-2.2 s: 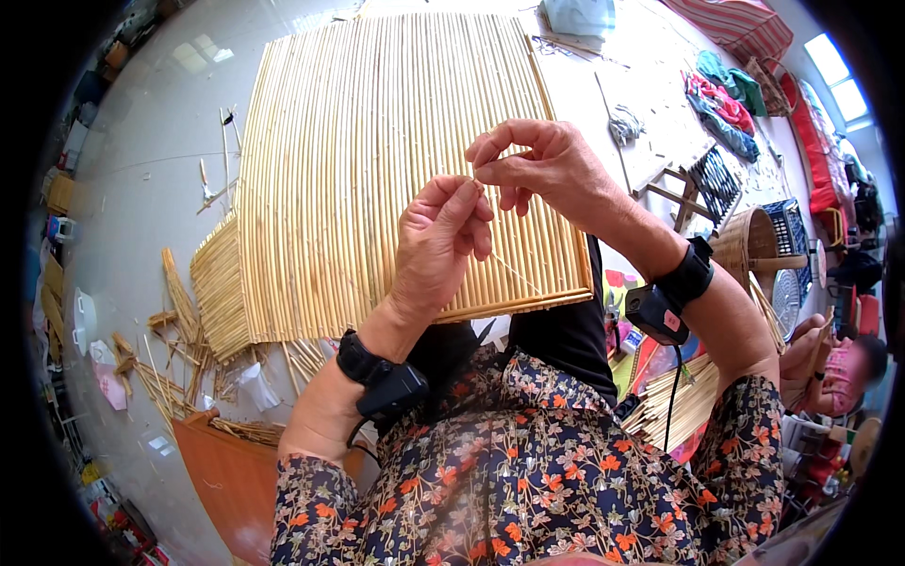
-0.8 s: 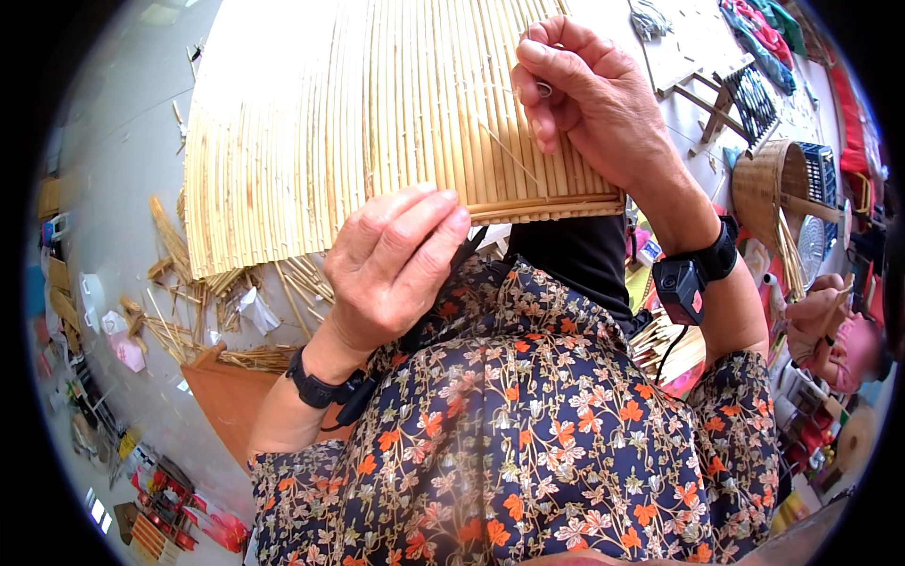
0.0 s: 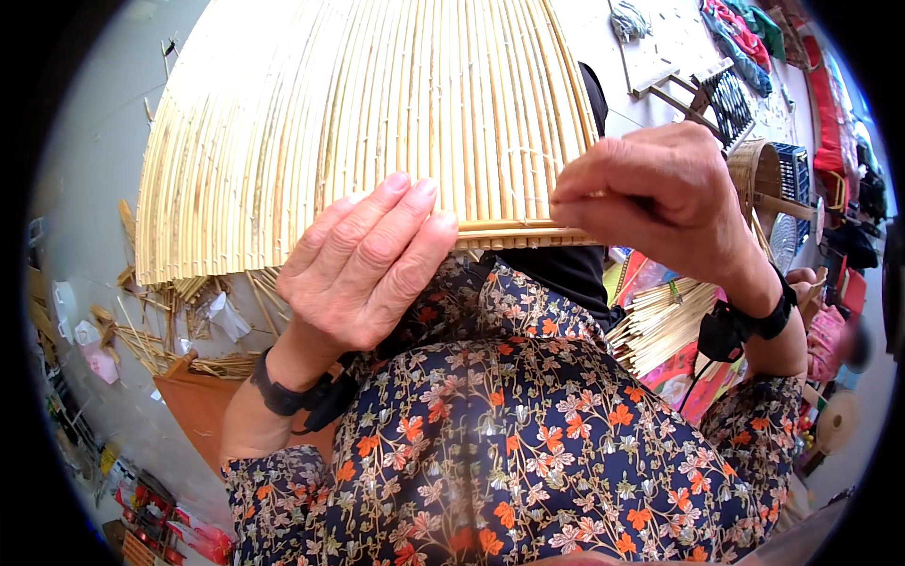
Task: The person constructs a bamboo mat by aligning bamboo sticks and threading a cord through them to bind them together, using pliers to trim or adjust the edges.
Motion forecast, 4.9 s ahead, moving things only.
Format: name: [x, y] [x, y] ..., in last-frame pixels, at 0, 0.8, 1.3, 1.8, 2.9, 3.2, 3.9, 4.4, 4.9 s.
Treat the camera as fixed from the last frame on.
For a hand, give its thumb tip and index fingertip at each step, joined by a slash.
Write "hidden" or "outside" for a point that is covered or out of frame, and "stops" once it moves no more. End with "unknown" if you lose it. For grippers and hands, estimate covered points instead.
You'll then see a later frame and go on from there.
bamboo stick mat: [375, 113] [365, 124] [369, 126] [344, 127] [390, 107] [433, 141] [443, 78] [416, 71] [423, 70]
needle with white cord: [544, 177] [525, 231] [527, 233] hidden hidden [573, 165] [597, 180] [579, 201] [575, 209]
left hand: [418, 238]/[440, 214] [413, 248]/[435, 223] [426, 251]/[438, 227] [412, 237]/[436, 214] [390, 126]/[421, 72] [448, 161]/[474, 109] [511, 194]/[499, 126] [499, 212]/[495, 148] [496, 220]/[496, 154]
right hand: [569, 211]/[572, 195] [570, 250]/[544, 222] [583, 249]/[566, 227] [559, 207]/[581, 198] [573, 87]/[536, 99] [606, 142]/[576, 148] [632, 166]/[608, 167] [623, 197]/[590, 196] [627, 198]/[582, 196]

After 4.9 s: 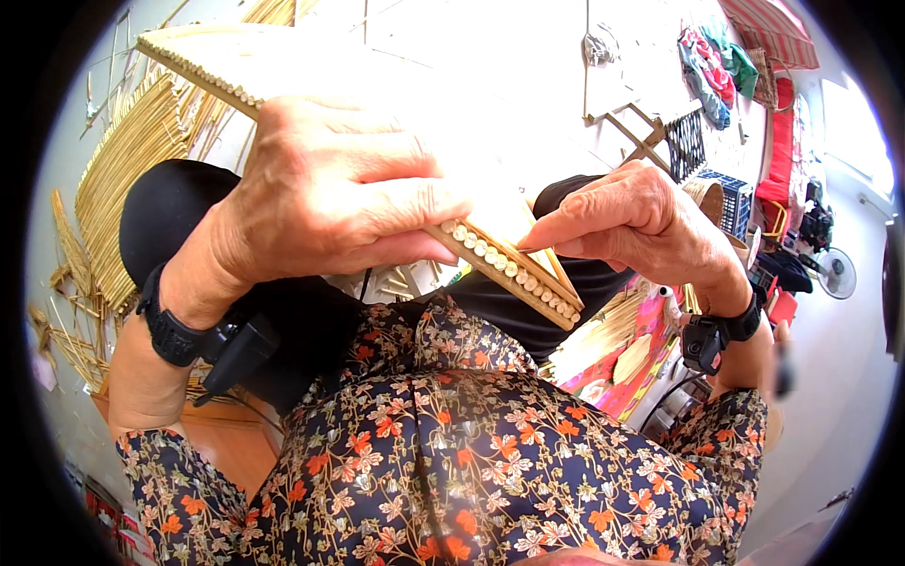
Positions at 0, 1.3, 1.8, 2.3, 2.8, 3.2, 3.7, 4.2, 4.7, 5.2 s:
bamboo stick mat: [396, 106] [436, 118] [423, 117] [417, 117] [415, 110] [413, 111] [414, 120] [386, 85] [485, 213] [487, 179]
left hand: [443, 257]/[450, 196] [431, 267]/[445, 200] [432, 269]/[447, 205] [445, 260]/[449, 202] [443, 260]/[453, 196] [446, 261]/[456, 203] [457, 269]/[466, 211] [463, 239]/[473, 182] [469, 235]/[475, 178] [475, 211]/[485, 150]
right hand: [564, 241]/[524, 238] [576, 273]/[550, 263] [572, 276]/[543, 262] [555, 269]/[540, 259] [562, 269]/[534, 249] [577, 256]/[536, 240] [551, 263]/[541, 249] [573, 222]/[572, 210] [545, 230]/[553, 215] [570, 206]/[568, 193]

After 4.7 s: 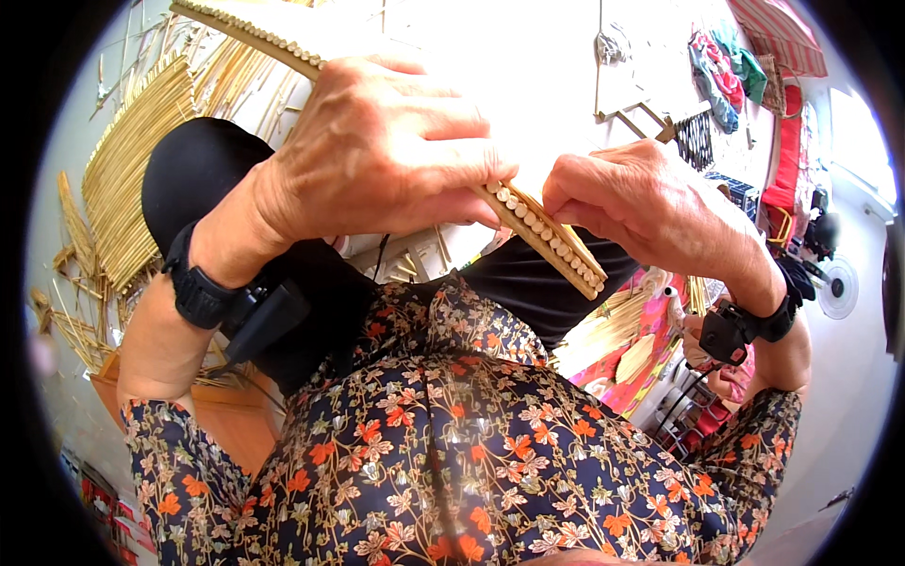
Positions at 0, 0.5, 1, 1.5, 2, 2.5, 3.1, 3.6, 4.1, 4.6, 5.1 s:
bamboo stick mat: [502, 198] [505, 166] [509, 154] [513, 164] [487, 81] [449, 80] [442, 109] [447, 100] [462, 85] [453, 90] [460, 84]
needle with white cord: hidden hidden hidden hidden hidden [510, 149] [461, 197] [463, 193] [480, 183] [452, 185] [471, 186]
left hand: [486, 220]/[494, 164] [493, 197]/[504, 138] [499, 187]/[511, 130] [501, 192]/[512, 135] [475, 102]/[482, 54] [485, 198]/[520, 153] [433, 233]/[473, 211] [428, 231]/[468, 208] [441, 223]/[479, 197] [438, 214]/[476, 189] [440, 212]/[486, 188]
right hand: [560, 218]/[567, 204] [585, 196]/[583, 182] [573, 217]/[560, 141] [555, 218]/[524, 112] [622, 147]/[661, 45] [538, 232]/[534, 183] [448, 254]/[469, 217] [446, 261]/[470, 217] [465, 250]/[489, 210] [467, 240]/[474, 221] [556, 219]/[547, 199]

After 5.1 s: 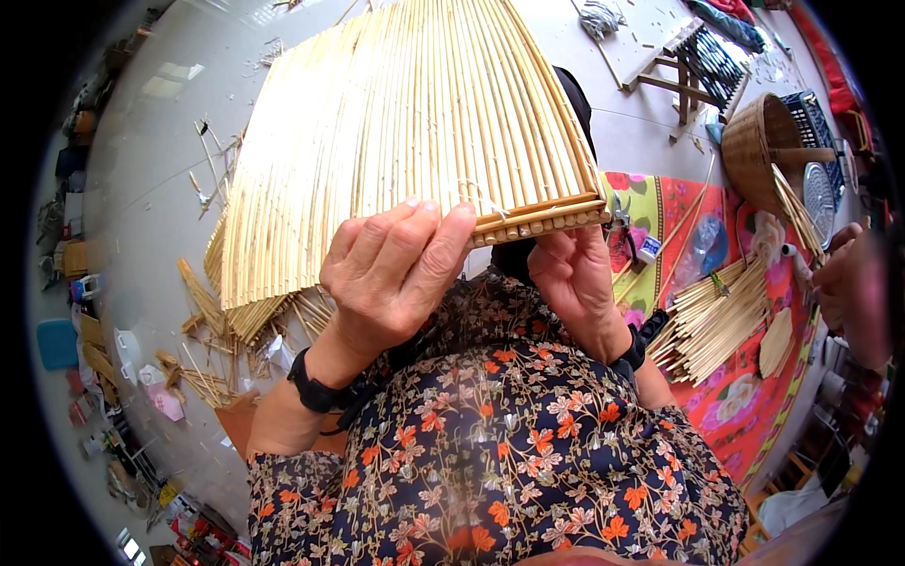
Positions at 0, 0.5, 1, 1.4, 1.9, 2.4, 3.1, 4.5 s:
bamboo stick mat: [410, 127] [407, 133] [405, 134] [375, 94] outside outside [378, 81] [412, 161]
needle with white cord: [484, 201] [575, 256] [588, 247] [512, 180] [358, 52] [349, 53] [474, 197] hidden
left hand: [447, 237]/[463, 208] [444, 244]/[461, 216] [439, 240]/[457, 211] [369, 140]/[355, 83] [277, 93]/[263, 46] [278, 101]/[263, 52] [403, 190]/[399, 131] [439, 274]/[460, 245]
right hand: [580, 205]/[562, 188] [626, 224]/[621, 239] [644, 223]/[639, 232] [588, 187]/[595, 171] [394, 55]/[374, 53] [386, 53]/[369, 50] [525, 192]/[500, 174] [547, 275]/[528, 282]

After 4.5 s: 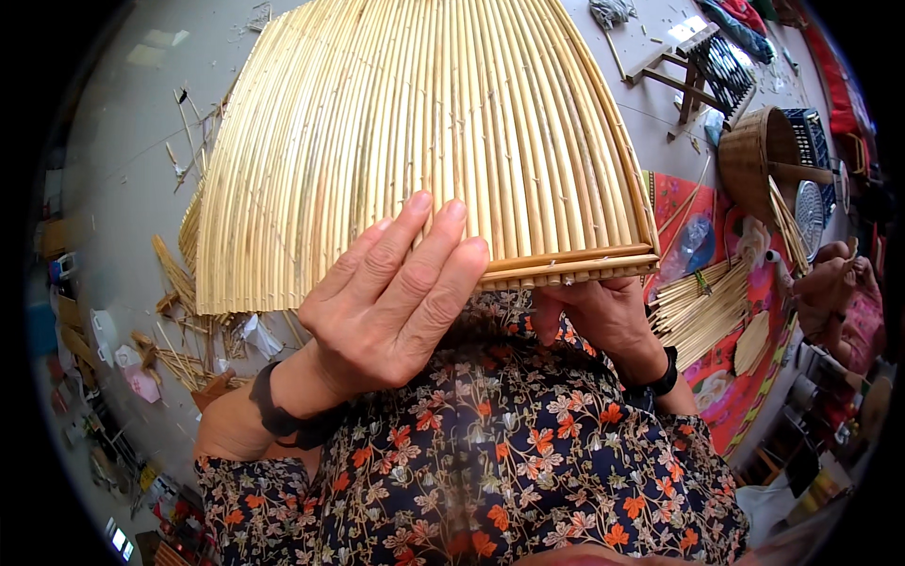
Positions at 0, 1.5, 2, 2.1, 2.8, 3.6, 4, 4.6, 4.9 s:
bamboo stick mat: [417, 141] [418, 136] [391, 128] [393, 121] [352, 112] [348, 121] [351, 137] [357, 123] [358, 122]
left hand: [437, 267]/[465, 238] [456, 265]/[484, 227] [467, 267]/[470, 226] [468, 261]/[472, 222] [484, 225]/[483, 219] [435, 263]/[417, 202] [414, 266]/[387, 211] [484, 237]/[488, 194] [486, 230]/[485, 223]
right hand: [549, 273]/[528, 278] [564, 246]/[525, 216] [630, 240]/[652, 204] [577, 224]/[573, 199] [512, 158]/[505, 129] [521, 148]/[507, 126] [525, 168]/[507, 149] [522, 180]/[502, 154] [517, 187]/[499, 157]

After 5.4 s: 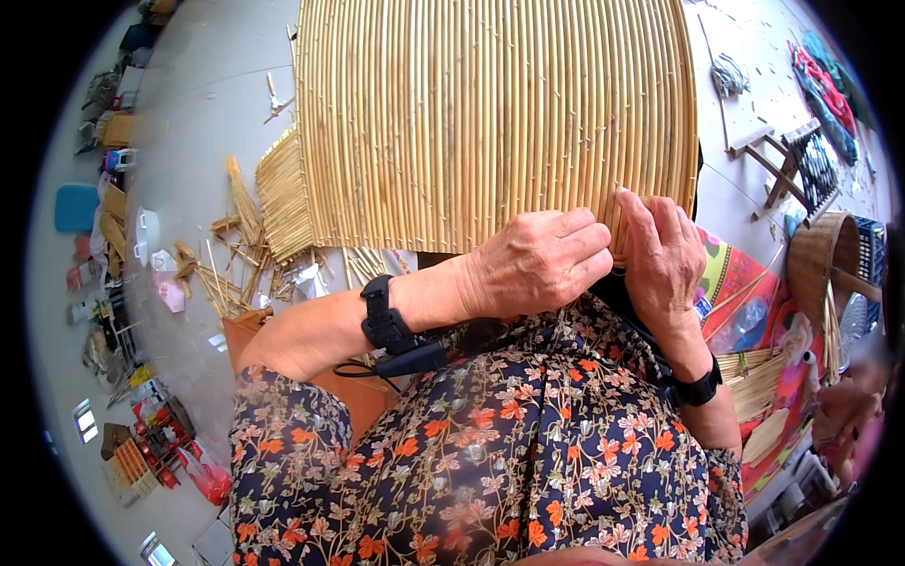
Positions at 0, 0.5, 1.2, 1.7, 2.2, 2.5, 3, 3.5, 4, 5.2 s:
bamboo stick mat: [495, 113] [487, 91] [497, 100] [526, 123] [591, 114] [554, 111] [542, 115] [511, 91] [545, 73] [538, 94]
yellow-handled pliers: hidden hidden hidden hidden [617, 288] [617, 288] [650, 288] [706, 287] [687, 291] [686, 285]
left hand: [587, 272]/[587, 264] [607, 267]/[603, 260] [596, 274]/[586, 271] [547, 258]/[574, 226] [545, 222]/[589, 207] [516, 217]/[568, 196] [535, 240]/[577, 209] [570, 219]/[613, 185] [622, 205]/[654, 171] [652, 234]/[679, 217]
right hand: [636, 226]/[625, 190] [639, 227]/[632, 189] [633, 228]/[624, 192] [676, 224]/[671, 196] [638, 297]/[638, 299] [607, 306]/[617, 302] [609, 302]/[617, 299] [693, 306]/[699, 294] [671, 315]/[681, 302] [672, 312]/[673, 264]

